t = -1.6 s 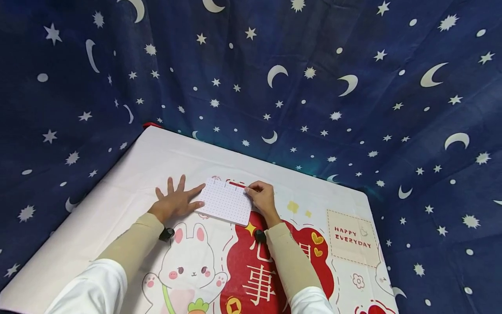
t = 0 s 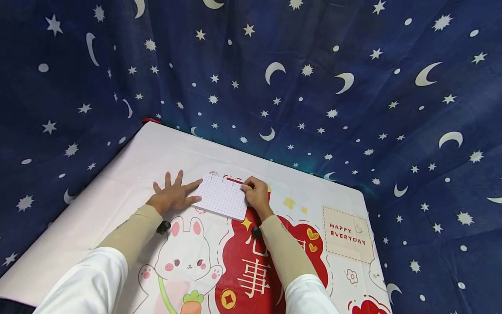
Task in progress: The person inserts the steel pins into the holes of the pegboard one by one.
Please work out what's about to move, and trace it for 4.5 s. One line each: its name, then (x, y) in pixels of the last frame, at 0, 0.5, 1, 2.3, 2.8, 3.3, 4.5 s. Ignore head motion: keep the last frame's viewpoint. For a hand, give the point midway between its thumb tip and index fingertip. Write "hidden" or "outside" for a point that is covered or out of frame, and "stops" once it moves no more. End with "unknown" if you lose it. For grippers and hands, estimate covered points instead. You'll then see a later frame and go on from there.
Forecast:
steel pin: hidden hidden hidden (269, 211) (269, 211) (268, 208) (227, 181)
right hand: (243, 185) (249, 187) (274, 205) (272, 211) (269, 212) (270, 207) (229, 181)

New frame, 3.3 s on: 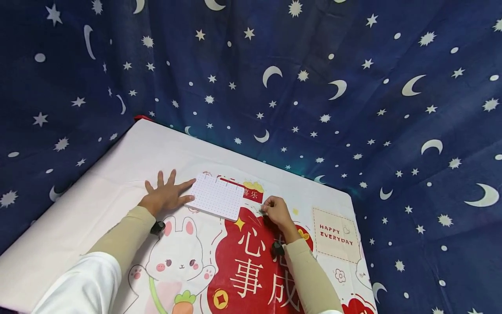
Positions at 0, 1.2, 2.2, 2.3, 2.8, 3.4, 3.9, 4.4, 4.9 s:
steel pin: (261, 208) (222, 181) (204, 179) (203, 179) (201, 181) (202, 182) (202, 183) hidden hidden
right hand: (263, 207) (225, 181) (204, 178) (204, 178) (202, 180) (203, 182) (203, 182) (239, 194) (268, 221)

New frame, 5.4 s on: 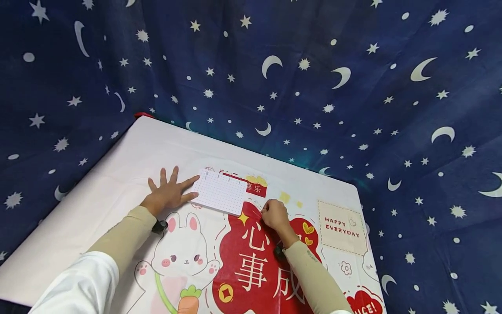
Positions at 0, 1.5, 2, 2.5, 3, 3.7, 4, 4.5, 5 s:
steel pin: hidden (261, 207) (255, 195) (257, 200) (260, 210) (260, 208) (260, 202) (250, 194) (238, 186)
right hand: (265, 212) (263, 206) (256, 194) (258, 199) (261, 209) (262, 206) (261, 201) (253, 192) (241, 185)

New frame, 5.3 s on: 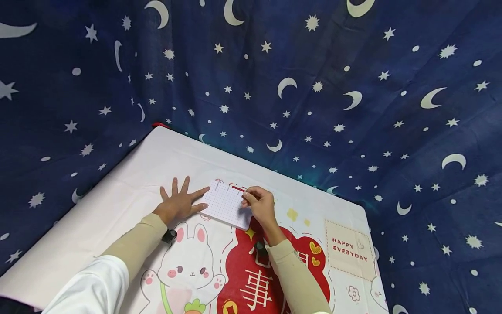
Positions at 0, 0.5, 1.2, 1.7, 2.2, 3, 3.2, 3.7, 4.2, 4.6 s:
steel pin: (242, 196) (235, 192) (227, 190) (227, 190) (226, 191) (225, 193) hidden hidden hidden hidden
right hand: (245, 194) (236, 191) (228, 188) (227, 188) (227, 189) (227, 191) (230, 189) (254, 194) (281, 206) (285, 211)

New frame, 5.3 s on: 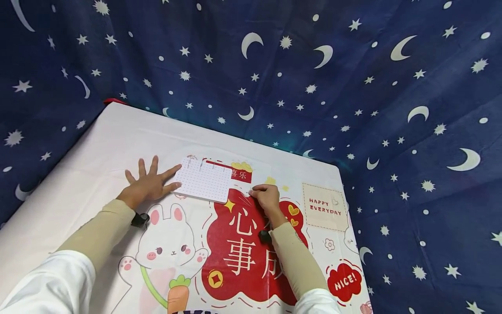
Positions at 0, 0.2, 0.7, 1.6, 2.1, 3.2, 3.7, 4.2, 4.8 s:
steel pin: (250, 193) (250, 192) (251, 191) (221, 172) (213, 171) (211, 172) hidden hidden hidden
right hand: (252, 190) (251, 192) (252, 191) (221, 171) (214, 169) (210, 171) (230, 173) (250, 193) (246, 198)

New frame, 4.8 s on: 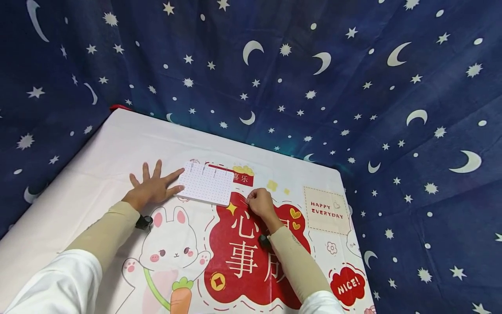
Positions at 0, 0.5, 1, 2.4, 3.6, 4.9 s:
steel pin: (248, 201) (247, 197) (246, 189) (233, 174) (225, 178) hidden
right hand: (248, 201) (249, 197) (245, 191) (235, 173) (226, 177) (247, 202)

